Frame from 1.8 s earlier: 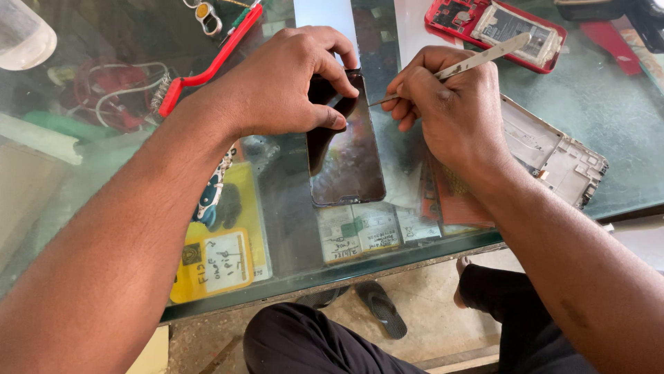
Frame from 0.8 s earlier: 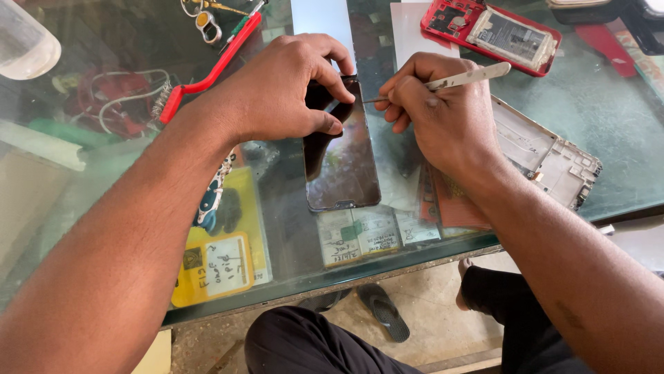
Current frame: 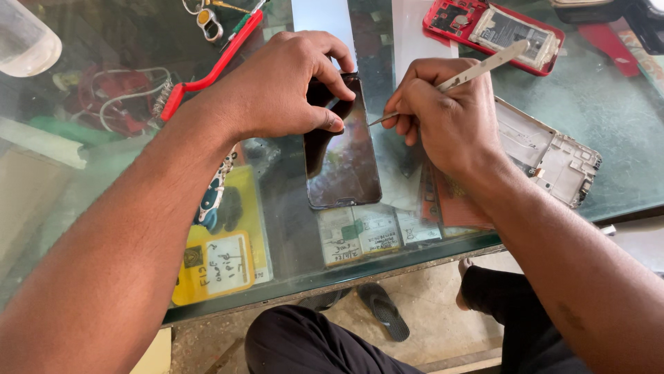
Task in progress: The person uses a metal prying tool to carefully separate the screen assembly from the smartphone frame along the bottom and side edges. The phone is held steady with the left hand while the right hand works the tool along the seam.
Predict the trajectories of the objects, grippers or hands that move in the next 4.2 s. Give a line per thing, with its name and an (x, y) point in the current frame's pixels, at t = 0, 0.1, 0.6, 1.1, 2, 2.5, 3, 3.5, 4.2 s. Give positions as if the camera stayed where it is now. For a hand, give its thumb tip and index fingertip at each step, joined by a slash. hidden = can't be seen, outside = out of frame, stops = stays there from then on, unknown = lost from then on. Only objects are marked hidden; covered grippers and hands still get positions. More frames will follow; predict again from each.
metal scalpel-like prying tool: (450, 84) (452, 83) (450, 85) (448, 86) (460, 129) (467, 142) (467, 140) (467, 150) (464, 139)
left hand: (334, 127)/(347, 97) (334, 128)/(346, 98) (333, 128)/(345, 97) (334, 126)/(346, 96) (336, 124)/(349, 94) (330, 154)/(348, 93) stops
right hand: (411, 91)/(394, 111) (410, 90)/(396, 117) (410, 92)/(398, 120) (411, 92)/(394, 117) (417, 127)/(397, 147) (420, 141)/(401, 149) (421, 141)/(400, 148) (416, 148)/(397, 155) (400, 152)/(400, 153)

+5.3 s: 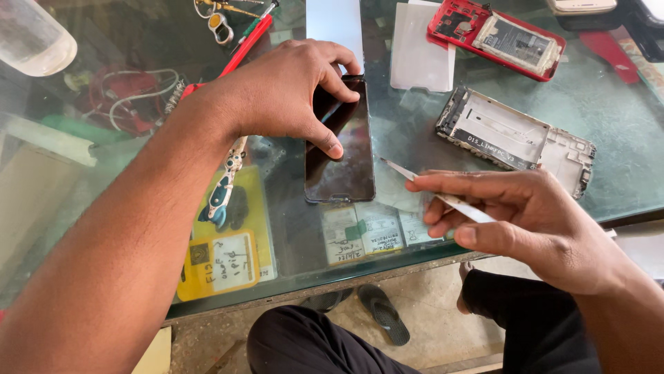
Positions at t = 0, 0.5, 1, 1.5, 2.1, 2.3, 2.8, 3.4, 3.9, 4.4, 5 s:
metal scalpel-like prying tool: (462, 207) (446, 184) (410, 192) (407, 196) (407, 194) (407, 195) (407, 197) (409, 197) (414, 194) (414, 193) (419, 190)
black smartphone screen assembly: (339, 138) (343, 137) (347, 136) (348, 135) (350, 132) (350, 132) (350, 132) (349, 131) (353, 131) stops
left hand: (330, 155)/(351, 99) (340, 154)/(354, 95) (344, 151)/(358, 94) (343, 151)/(357, 92) (344, 150)/(355, 90) (344, 150)/(354, 89) (342, 151)/(356, 92) (342, 151)/(354, 92) (345, 150)/(354, 89) stops
right hand: (460, 233)/(423, 183) (441, 193)/(417, 177) (424, 196)/(414, 185) (420, 200)/(415, 197) (433, 202)/(419, 192) (430, 201)/(420, 195) (432, 210)/(421, 202) (432, 210)/(423, 201) (439, 208)/(428, 200) (443, 211)/(429, 199) (448, 210)/(434, 199)

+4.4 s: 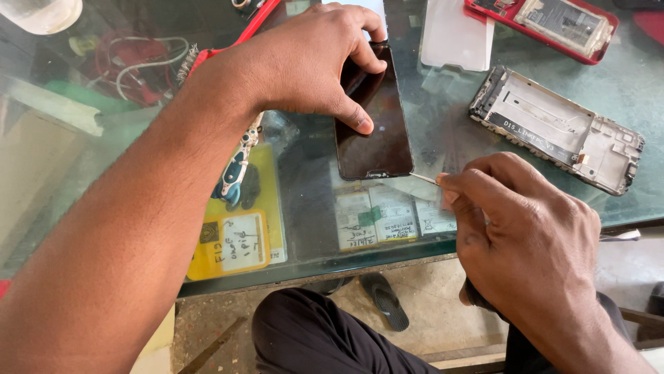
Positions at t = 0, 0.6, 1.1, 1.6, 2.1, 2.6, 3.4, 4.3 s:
metal scalpel-like prying tool: (433, 181) (438, 178) (493, 152) (554, 170) (559, 143) (560, 139) (526, 211) (530, 238)
black smartphone screen assembly: (370, 111) (373, 109) (376, 109) (377, 108) (386, 99) (389, 98) (378, 123) (378, 117)
left hand: (364, 131)/(377, 67) (365, 128)/(372, 67) (373, 126)/(379, 63) (374, 125)/(379, 66) (383, 117)/(377, 75) (386, 113)/(384, 57) (375, 142)/(391, 96) (390, 163)/(410, 131)
right hand: (463, 201)/(449, 188) (468, 200)/(454, 188) (513, 178)/(516, 107) (510, 152)/(463, 137) (495, 142)/(469, 153) (493, 142)/(468, 151) (455, 183)/(448, 186) (455, 190)/(463, 179)

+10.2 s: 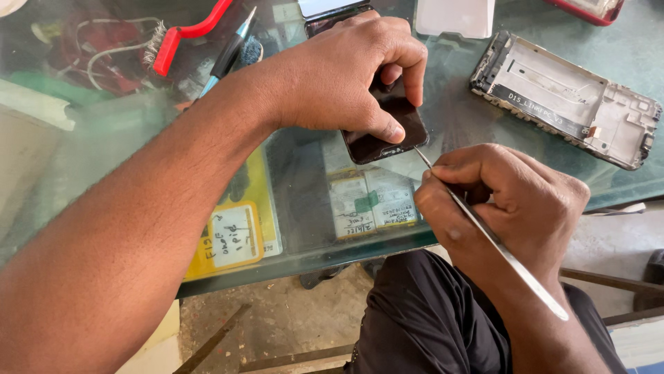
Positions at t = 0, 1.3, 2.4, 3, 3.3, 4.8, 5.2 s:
metal scalpel-like prying tool: (490, 233) (497, 228) (496, 226) (499, 226) (503, 225) (528, 234) (501, 217)
left hand: (391, 142)/(401, 102) (390, 142)/(402, 102) (390, 140)/(403, 101) (391, 141)/(401, 102) (391, 141)/(401, 101) (388, 142)/(404, 104) (404, 152)/(422, 121)
right hand: (436, 176)/(442, 173) (442, 168)/(448, 167) (440, 165)/(449, 165) (439, 166)/(450, 166) (442, 162)/(454, 162) (452, 167)/(468, 168) (442, 158)/(455, 157)

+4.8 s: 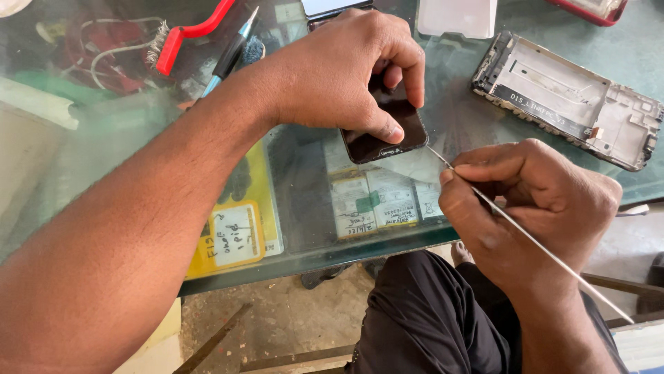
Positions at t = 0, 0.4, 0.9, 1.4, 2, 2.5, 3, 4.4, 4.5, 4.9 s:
metal scalpel-like prying tool: (529, 235) (502, 217) (514, 214) (518, 214) (527, 216) (520, 219) (519, 225) (508, 223) stops
left hand: (389, 143)/(406, 104) (405, 152)/(424, 122) (398, 124)/(399, 118) (361, 122)/(361, 111) (357, 141)/(352, 99) (361, 131)/(364, 104) (362, 142)/(407, 111) (368, 141)/(406, 111) stops
right hand: (454, 167)/(469, 169) (443, 158)/(457, 157) (448, 152)/(461, 153) (457, 156)/(465, 152) (460, 155)/(469, 153) (453, 162)/(459, 157) (452, 169)/(459, 163) stops

